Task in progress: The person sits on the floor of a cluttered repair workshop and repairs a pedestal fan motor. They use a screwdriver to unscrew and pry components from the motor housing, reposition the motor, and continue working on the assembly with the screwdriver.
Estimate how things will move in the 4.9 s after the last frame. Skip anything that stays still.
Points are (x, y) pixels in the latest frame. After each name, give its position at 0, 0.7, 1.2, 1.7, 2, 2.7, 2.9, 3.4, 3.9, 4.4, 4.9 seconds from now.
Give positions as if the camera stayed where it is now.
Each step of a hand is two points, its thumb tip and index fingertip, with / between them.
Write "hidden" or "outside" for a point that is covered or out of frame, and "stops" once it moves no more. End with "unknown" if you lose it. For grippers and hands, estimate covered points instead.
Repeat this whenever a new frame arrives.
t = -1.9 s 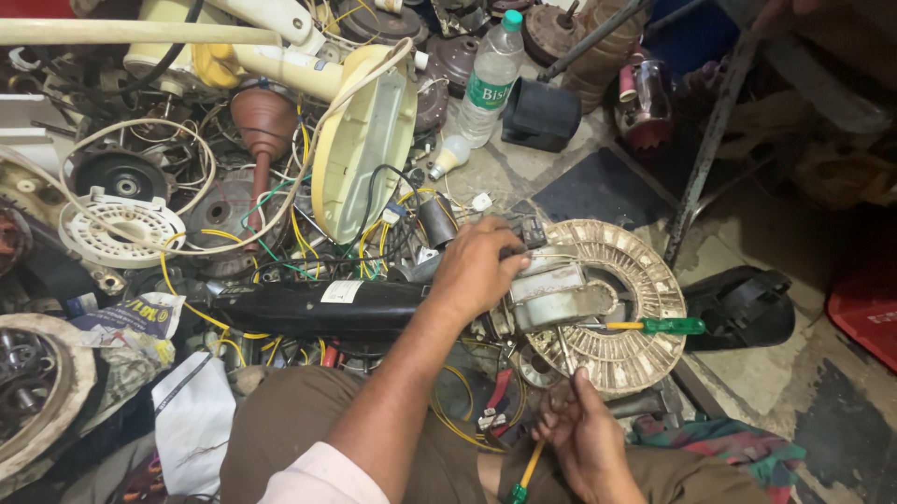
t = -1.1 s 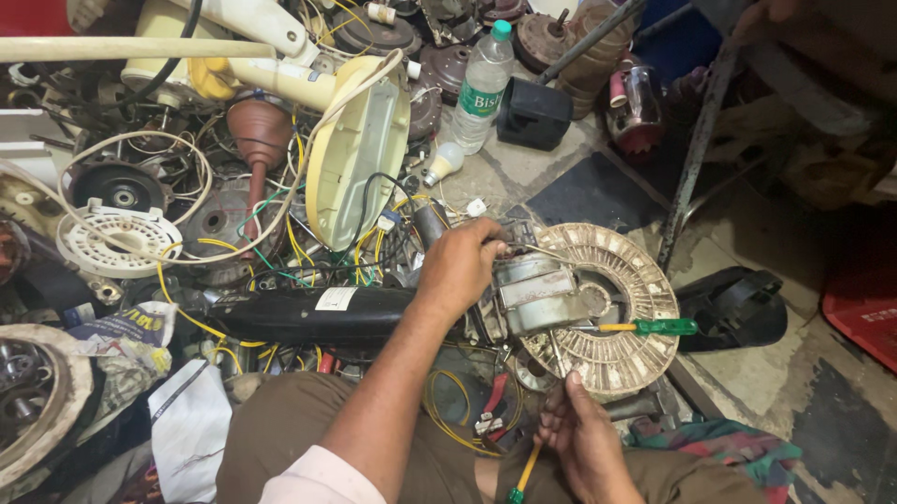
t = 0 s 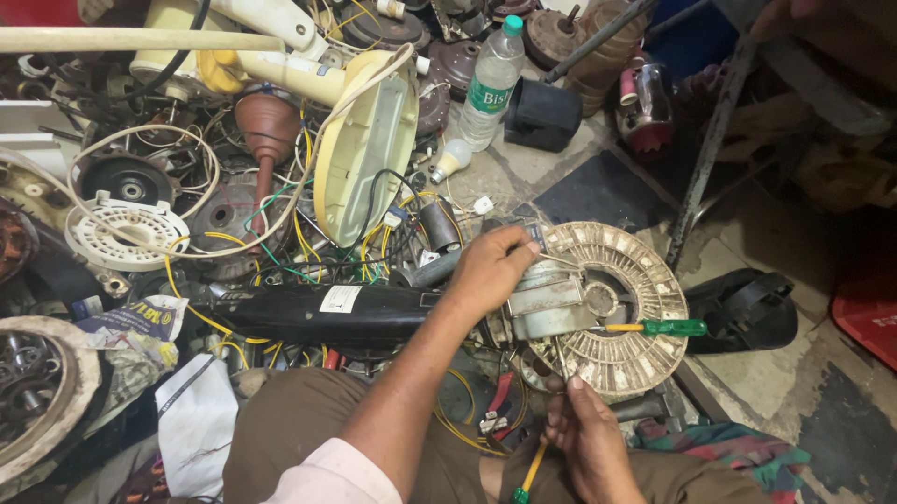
fan motor with black control column: (397, 312) (388, 304) (383, 294) (394, 288) (391, 286) (391, 286) (392, 289) (391, 288) (393, 291) (381, 288) (379, 292)
left hand: (536, 248)/(529, 249) (515, 225)/(507, 219) (486, 257)/(483, 230) (508, 207)/(500, 207) (502, 204)/(500, 191) (506, 196)/(500, 197) (505, 213)/(503, 199) (508, 208)/(493, 189) (506, 228)/(493, 200) (507, 234)/(502, 218) (515, 222)/(509, 209)
right hand: (578, 381)/(552, 385) (573, 374)/(547, 380) (580, 365)/(555, 364) (583, 362)/(557, 363) (580, 360)/(554, 362) (578, 362)/(553, 364) (578, 362)/(551, 363) (577, 361)/(551, 363) (575, 366)/(549, 369) (568, 364)/(542, 366) (564, 363)/(540, 367)

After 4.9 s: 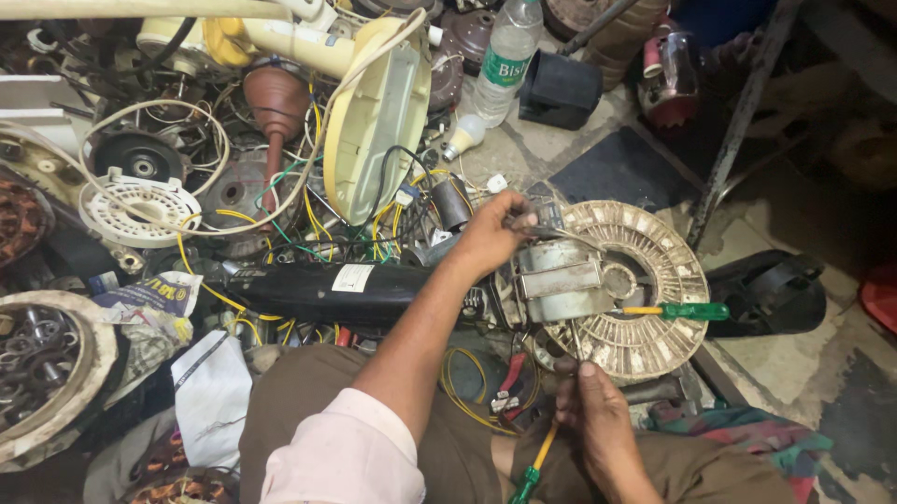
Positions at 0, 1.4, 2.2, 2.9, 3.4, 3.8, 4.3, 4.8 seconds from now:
fan motor with black control column: (402, 294) (391, 307) (411, 320) (478, 228) (477, 216) (476, 221) (469, 233) (514, 251)
short green-handled screwdriver with yellow shaft: (671, 311) (671, 311) (671, 311) (671, 311) (671, 311) (671, 311) (671, 311) (667, 359)
left hand: (542, 225)/(536, 211) (500, 260)/(494, 251) (478, 325)/(474, 305) (523, 290)/(506, 247) (514, 265)/(499, 227) (513, 270)/(501, 234) (501, 268)/(489, 239) (549, 300)/(532, 251)
right hand: (589, 368)/(563, 371) (620, 338)/(613, 332) (552, 309)/(595, 263) (568, 372)/(582, 339) (589, 348)/(597, 317) (580, 341)/(577, 334) (584, 369)/(579, 369) (689, 366)/(705, 340)

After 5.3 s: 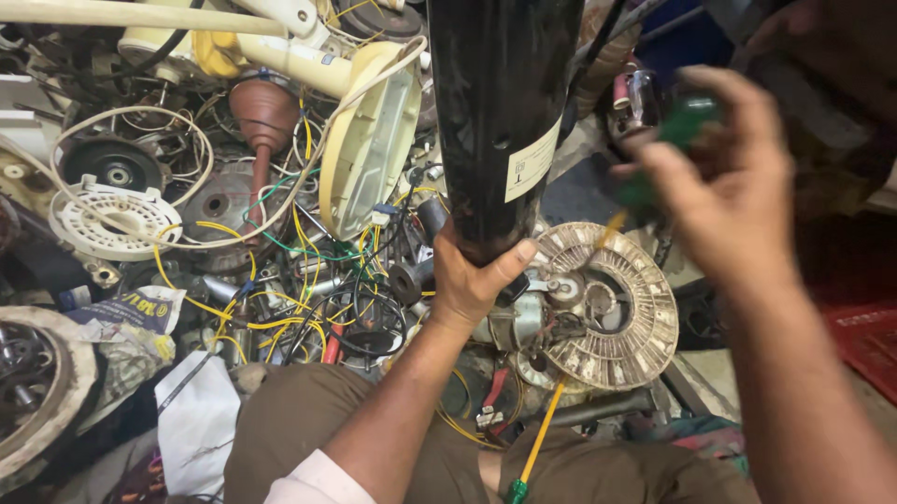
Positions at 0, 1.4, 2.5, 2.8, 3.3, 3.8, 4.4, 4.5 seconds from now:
fan motor with black control column: (493, 196) (514, 189) (604, 218) (593, 217) (611, 253) (602, 238) (585, 250) (582, 256)
short green-handled screwdriver with yellow shaft: (642, 189) (551, 238) hidden hidden hidden hidden hidden hidden
left hand: (528, 247)/(512, 198) (539, 255)/(520, 211) (597, 297)/(546, 227) (590, 294)/(545, 230) (602, 312)/(558, 240) (596, 310)/(554, 244) (584, 317)/(543, 253) (587, 323)/(547, 260)
right hand: (652, 150)/(691, 77) (575, 104)/(542, 114) (616, 201)/(624, 181) (638, 197)/(647, 170) (622, 193)/(630, 173) (698, 192)/(677, 176) (665, 215)/(646, 197) (649, 209)/(637, 192)

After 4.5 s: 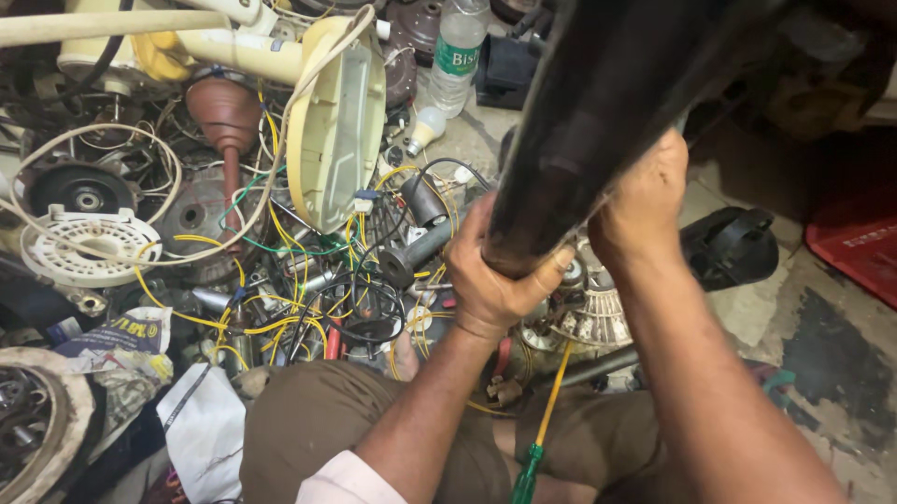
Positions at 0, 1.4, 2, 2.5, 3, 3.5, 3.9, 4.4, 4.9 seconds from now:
fan motor with black control column: (555, 182) (510, 164) (505, 168) (510, 167) (507, 167) (501, 163) (501, 163) (495, 158) (489, 156)
short green-handled screwdriver with yellow shaft: hidden (583, 176) (702, 211) (605, 270) stops
left hand: (568, 253)/(518, 192) (543, 235)/(506, 185) (541, 234)/(504, 186) (541, 232)/(504, 185) (538, 229)/(503, 187) (535, 225)/(502, 184) (535, 224)/(500, 189) (532, 223)/(496, 184) (529, 223)/(495, 179)
right hand: (622, 116)/(607, 101) (652, 85)/(601, 97) (750, 120)/(716, 133) (578, 232)/(578, 219) (551, 262)/(556, 242) (549, 257)/(548, 238) (553, 257)/(551, 235) (557, 254)/(551, 230) (590, 241)/(586, 222)

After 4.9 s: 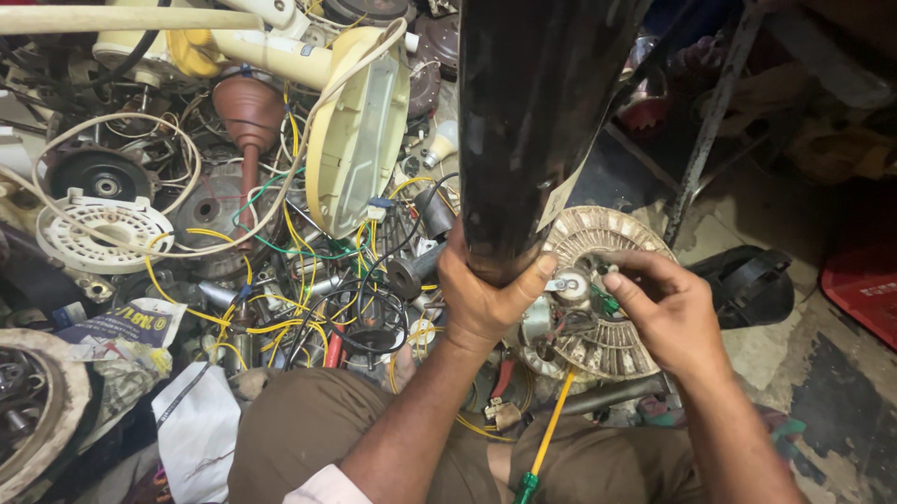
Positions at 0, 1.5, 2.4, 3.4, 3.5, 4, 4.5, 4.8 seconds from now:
fan motor with black control column: (514, 189) (404, 174) (390, 195) (580, 163) (574, 174) (587, 182) (571, 197) (577, 193)
left hand: (550, 261)/(518, 212) (493, 221)/(447, 192) (466, 224)/(430, 203) (633, 219)/(546, 173) (623, 231)/(539, 181) (632, 249)/(538, 185) stops
right hand: (607, 280)/(604, 260) (553, 336)/(554, 324) (532, 356)/(505, 351) (628, 373)/(616, 367) (646, 382)/(635, 374) (607, 335)/(615, 317) (604, 340)/(611, 322) (642, 324)/(638, 310)

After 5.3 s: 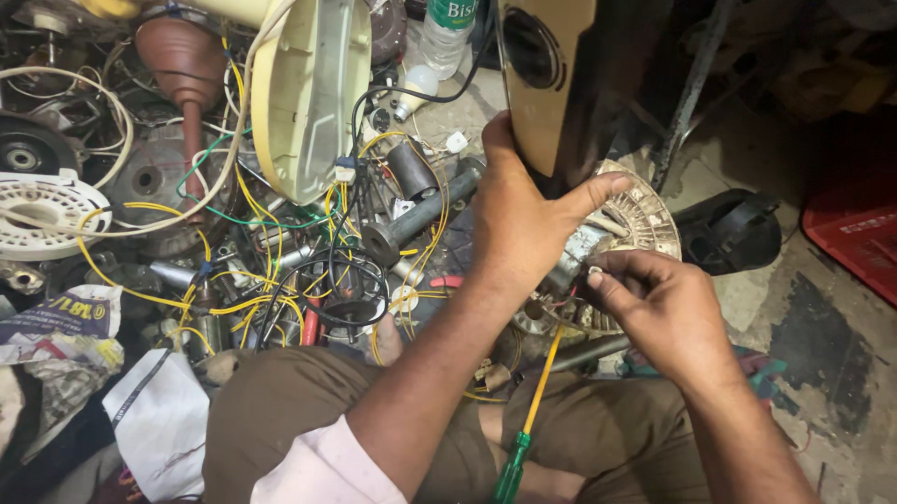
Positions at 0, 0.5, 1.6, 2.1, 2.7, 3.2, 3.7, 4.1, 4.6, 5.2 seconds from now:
fan motor with black control column: (561, 119) (568, 115) (564, 116) (562, 114) (490, 106) (478, 107) (492, 106) (496, 107) (461, 117) (408, 128)
left hand: (620, 181)/(514, 116) (624, 185)/(518, 118) (622, 183)/(519, 119) (621, 180)/(514, 122) (567, 161)/(483, 123) (549, 170)/(487, 117) (556, 176)/(494, 123) (559, 181)/(492, 116) (545, 182)/(502, 153) (496, 182)/(492, 175)
right hand: (595, 281)/(599, 264) (582, 280)/(607, 267) (583, 280)/(620, 271) (585, 278)/(605, 268) (599, 240)/(608, 234) (590, 243)/(597, 221) (559, 222)/(578, 215) (601, 224)/(611, 229) (567, 315)/(597, 273) (609, 283)/(615, 254)

